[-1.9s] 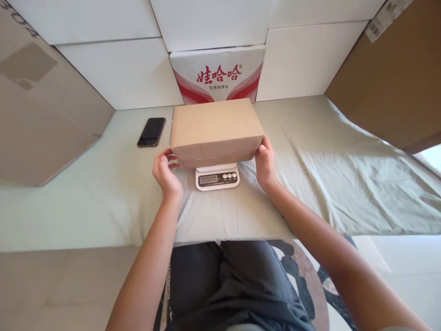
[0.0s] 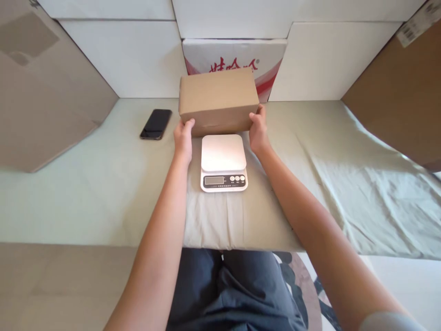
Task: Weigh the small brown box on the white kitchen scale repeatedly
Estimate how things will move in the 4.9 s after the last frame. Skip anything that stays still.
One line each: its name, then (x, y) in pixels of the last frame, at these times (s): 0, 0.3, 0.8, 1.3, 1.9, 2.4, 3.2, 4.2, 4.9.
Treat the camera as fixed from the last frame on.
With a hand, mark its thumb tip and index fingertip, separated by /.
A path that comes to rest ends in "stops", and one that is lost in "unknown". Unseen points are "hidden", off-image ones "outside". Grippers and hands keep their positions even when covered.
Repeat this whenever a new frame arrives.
small brown cardboard box: (218, 102) (223, 110) (222, 111) (222, 111) (216, 97) (229, 122) (228, 131) (230, 131) (232, 121)
left hand: (191, 116)/(192, 118) (198, 120)/(198, 121) (192, 118)/(196, 121) (193, 117)/(197, 123) (179, 113)/(187, 114) (179, 153)/(191, 148) (166, 152)/(187, 141) (163, 152)/(174, 132) (179, 157)/(192, 134)
right hand: (252, 109)/(250, 105) (250, 120)/(249, 113) (249, 125)/(251, 112) (243, 126)/(244, 117) (241, 123)/(250, 105) (261, 155)/(266, 129) (263, 154)/(266, 127) (276, 143)/(269, 131) (270, 154)/(270, 119)

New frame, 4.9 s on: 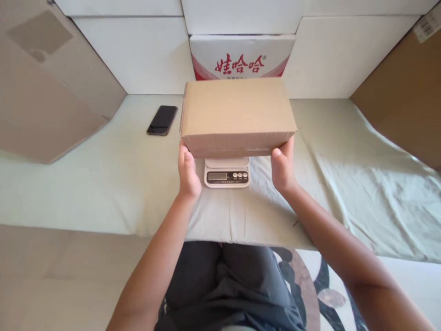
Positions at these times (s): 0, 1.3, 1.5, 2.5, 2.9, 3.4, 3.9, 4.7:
small brown cardboard box: (237, 118) (226, 107) (226, 107) (226, 108) (226, 107) (227, 107) (226, 108) (235, 127)
left hand: (185, 151)/(197, 130) (183, 111)/(198, 106) (182, 111)/(196, 105) (177, 116)/(188, 108) (179, 113)/(190, 108) (181, 113)/(193, 108) (185, 110)/(199, 109) (172, 155)/(191, 141)
right hand: (274, 151)/(275, 117) (254, 113)/(255, 97) (254, 112)/(254, 97) unknown

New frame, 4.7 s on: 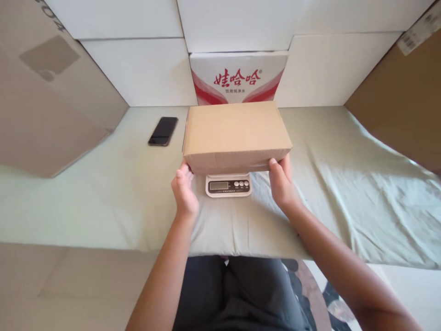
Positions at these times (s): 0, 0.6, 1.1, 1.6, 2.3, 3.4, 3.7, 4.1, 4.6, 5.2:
small brown cardboard box: (236, 138) (233, 139) (231, 139) (231, 139) (234, 139) (225, 115) (226, 116) (226, 117) (225, 114) (233, 130)
left hand: (175, 167)/(193, 152) (180, 165)/(193, 151) (142, 167)/(162, 147) (161, 153)/(174, 136) (175, 164)/(191, 144) (188, 119)/(198, 120) (189, 121)/(199, 121) (182, 124)/(192, 120) unknown
right hand: (271, 158)/(271, 136) (268, 156)/(267, 136) (312, 143)/(309, 130) (297, 144)/(292, 134) (287, 152)/(278, 133) (258, 120)/(254, 115) (258, 120)/(254, 117) (259, 122)/(257, 116) (254, 120)/(250, 111) (270, 154)/(266, 133)

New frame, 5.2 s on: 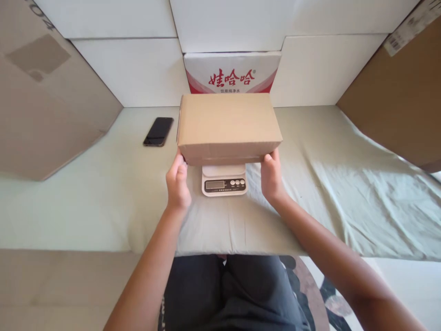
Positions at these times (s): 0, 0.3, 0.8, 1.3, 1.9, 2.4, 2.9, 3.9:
small brown cardboard box: (228, 129) (226, 136) stops
left hand: (180, 163)/(188, 143) (182, 169)/(189, 151) (179, 170)/(187, 151) (172, 170)/(175, 149) (164, 158)/(180, 141) (171, 165)/(190, 142) (170, 169)/(186, 143) (177, 169)/(191, 149)
right hand: (264, 152)/(261, 132) (268, 157)/(261, 137) (269, 156)/(259, 138) (273, 155)/(263, 136) (278, 152)/(268, 137) stops

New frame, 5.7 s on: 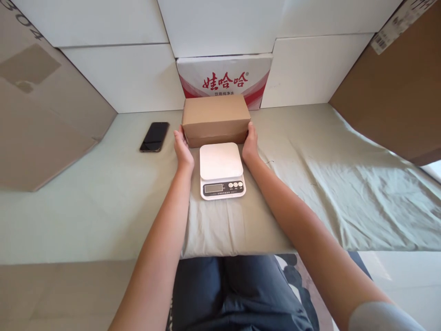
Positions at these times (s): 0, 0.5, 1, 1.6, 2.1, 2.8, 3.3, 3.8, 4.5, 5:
small brown cardboard box: (216, 120) (218, 120) (216, 110) (223, 134) (222, 140) stops
left hand: (170, 129)/(183, 122) (175, 130)/(189, 123) (175, 125)/(187, 117) (172, 176)/(180, 151) (174, 175)/(183, 154) (151, 165)/(157, 146) (146, 161)/(154, 144) (148, 160)/(158, 141) (148, 161)/(161, 141) (150, 159)/(163, 141)

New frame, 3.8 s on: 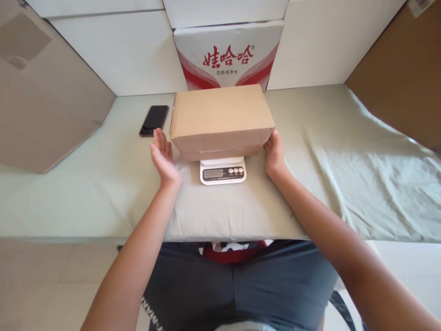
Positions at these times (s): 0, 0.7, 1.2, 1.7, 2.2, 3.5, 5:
small brown cardboard box: (221, 122) (221, 122) (221, 122) (221, 122) (221, 122) (219, 94) (219, 100)
left hand: (146, 143)/(156, 125) (146, 144)/(160, 124) (148, 142)/(162, 124) (152, 142)/(163, 126) (150, 141)/(165, 126) (171, 104)/(186, 103) (177, 110)/(189, 108)
right hand: (273, 129)/(263, 123) (274, 129)/(263, 124) (275, 129)/(262, 124) (276, 128)/(262, 126) (276, 127)/(262, 126) (261, 96)/(253, 94) unknown

